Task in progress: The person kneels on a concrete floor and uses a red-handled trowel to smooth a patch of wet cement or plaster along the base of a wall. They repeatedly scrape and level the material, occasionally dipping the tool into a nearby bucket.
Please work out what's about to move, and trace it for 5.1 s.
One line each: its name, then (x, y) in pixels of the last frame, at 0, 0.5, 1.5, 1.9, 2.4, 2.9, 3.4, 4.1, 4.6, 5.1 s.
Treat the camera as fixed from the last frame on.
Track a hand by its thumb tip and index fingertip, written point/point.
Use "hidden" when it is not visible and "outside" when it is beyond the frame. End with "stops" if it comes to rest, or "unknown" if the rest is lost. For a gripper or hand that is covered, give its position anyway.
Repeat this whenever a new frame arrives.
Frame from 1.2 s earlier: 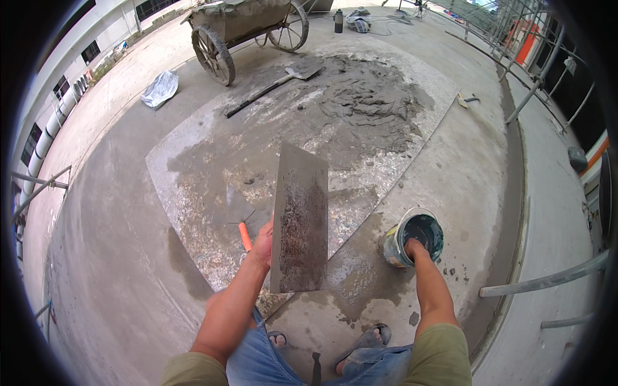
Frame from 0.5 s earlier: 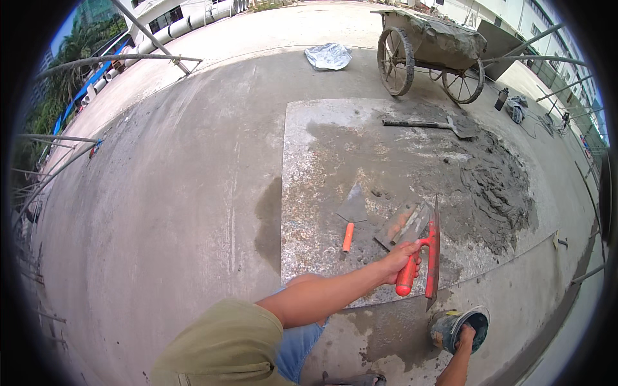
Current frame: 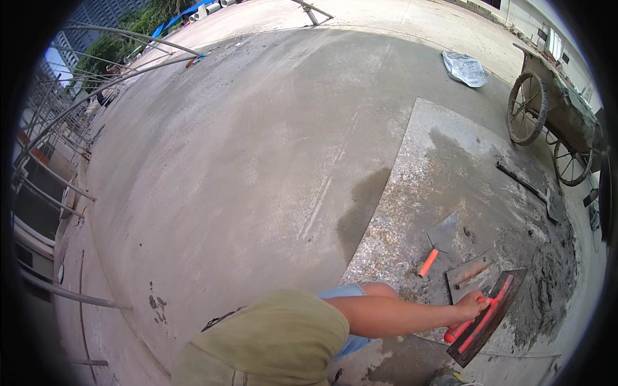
red-handled rectangular steel trowel: (485, 317) (480, 306) (479, 318) (475, 318) (474, 310) (477, 280) (465, 268) (460, 355) outside (249, 370)
green sponge: hidden hidden (549, 285) (529, 297) (521, 303) (487, 296) (491, 384) hidden hidden hidden
left hand: (490, 299)/(484, 306) (479, 289)/(475, 298) (481, 301)/(482, 315) (485, 299)/(486, 312) (481, 294)/(483, 307) (476, 266)/(480, 283) (469, 243)/(469, 255) (453, 358)/(448, 354) outside (474, 377)/(484, 365)
right hand: (466, 367)/(463, 366) (465, 375)/(461, 374) (550, 290)/(556, 283) (530, 302)/(536, 298) (522, 309)/(527, 305) (482, 311)/(486, 299) outside (422, 362)/(445, 360) outside (246, 363)/(237, 362)

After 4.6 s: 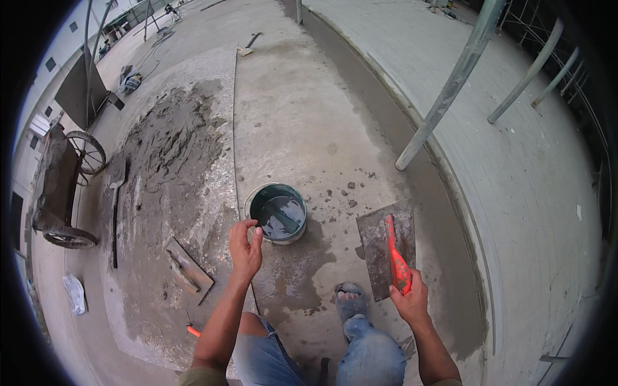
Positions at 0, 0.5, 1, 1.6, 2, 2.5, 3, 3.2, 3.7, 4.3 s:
red-handled rectangular steel trowel: (389, 251) (395, 379) (424, 339) (426, 334) (427, 333) (436, 308) (437, 255) (438, 256) (447, 235) (447, 234)
left hand: (259, 229)/(253, 223) (252, 211)/(239, 204) (247, 210)/(234, 202) (240, 201)/(228, 196) (239, 202)/(227, 194) (241, 203)/(229, 197) (248, 211)/(236, 204) (251, 214)/(239, 205) (243, 214)/(232, 207) (246, 213)/(234, 207)
right hand: (393, 288)/(404, 271) outside (420, 347)/(427, 352) (418, 347)/(425, 350) (417, 347)/(425, 350) (430, 325)/(440, 321) (436, 276)/(445, 271) (444, 268)/(451, 264) (453, 241)/(460, 240) (454, 241)/(460, 239)

